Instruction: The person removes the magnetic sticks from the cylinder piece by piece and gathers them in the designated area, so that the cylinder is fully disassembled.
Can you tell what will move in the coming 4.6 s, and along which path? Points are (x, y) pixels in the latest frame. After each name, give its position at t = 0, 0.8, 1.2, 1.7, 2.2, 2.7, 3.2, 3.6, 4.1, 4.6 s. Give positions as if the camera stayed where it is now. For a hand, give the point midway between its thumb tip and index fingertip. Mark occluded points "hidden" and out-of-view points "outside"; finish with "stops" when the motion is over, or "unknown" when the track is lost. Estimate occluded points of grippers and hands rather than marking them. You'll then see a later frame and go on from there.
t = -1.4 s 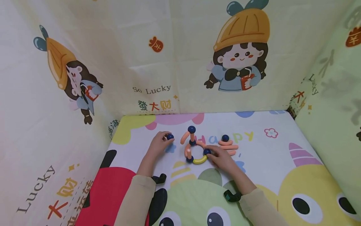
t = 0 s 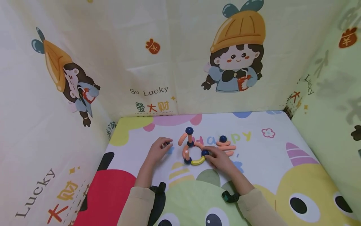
straight pink magnetic stick: (187, 154) (187, 154) (187, 155) (188, 153) (187, 154) (173, 151) (168, 148) stops
left hand: (172, 144) (189, 160) (189, 159) (189, 159) (185, 159) (169, 155) (165, 150) stops

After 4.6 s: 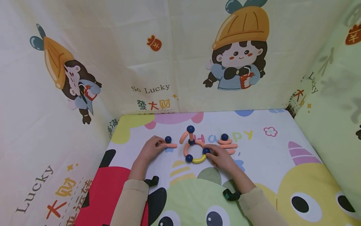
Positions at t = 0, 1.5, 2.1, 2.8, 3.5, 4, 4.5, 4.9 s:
curved pink magnetic stick: (183, 136) (184, 135) (178, 138) (171, 147) (169, 152) stops
left hand: (165, 145) (187, 134) (180, 133) (166, 143) (163, 150) (164, 149) (163, 149) (167, 142)

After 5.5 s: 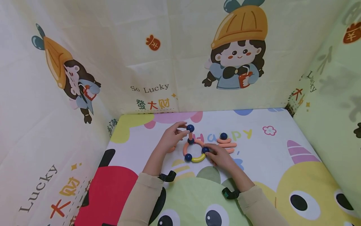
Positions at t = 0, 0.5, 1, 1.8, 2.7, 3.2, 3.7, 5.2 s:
dark blue magnetic ball: (190, 128) (190, 127) (189, 126) (178, 124) (163, 132) stops
left hand: (188, 128) (193, 127) (192, 126) (179, 124) (162, 132) (162, 133) (161, 134) (192, 137)

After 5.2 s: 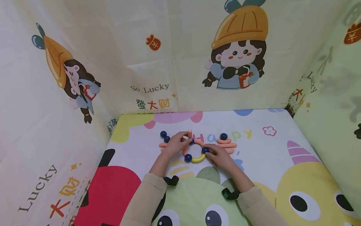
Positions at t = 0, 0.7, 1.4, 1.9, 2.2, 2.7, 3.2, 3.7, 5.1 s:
straight pink magnetic stick: (190, 134) (190, 134) (187, 134) (176, 146) (171, 154) (167, 155) (167, 154) stops
left hand: (192, 137) (192, 137) (185, 138) (172, 149) (166, 157) (164, 157) (164, 155) (185, 156) (194, 162)

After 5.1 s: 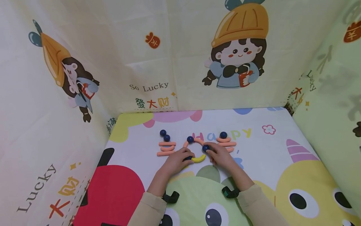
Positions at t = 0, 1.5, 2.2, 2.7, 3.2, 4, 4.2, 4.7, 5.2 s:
curved yellow magnetic stick: (199, 159) (197, 161) (213, 159) (225, 154) (227, 154) stops
right hand: (205, 149) (199, 163) (215, 161) (228, 156) (229, 156) (222, 155) (215, 156) (205, 151) (203, 150)

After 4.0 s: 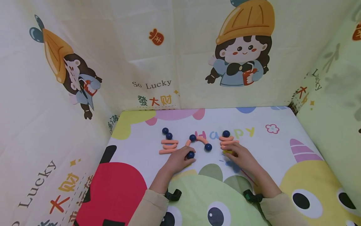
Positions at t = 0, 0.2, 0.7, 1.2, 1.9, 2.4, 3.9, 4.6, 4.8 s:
dark blue magnetic ball: (208, 147) (208, 147) (208, 147) (208, 147) (217, 139) (234, 130) (234, 133) stops
right hand: (225, 154) (218, 154) (208, 150) (206, 149) (216, 140) (234, 130) (212, 142) (204, 146) (204, 146)

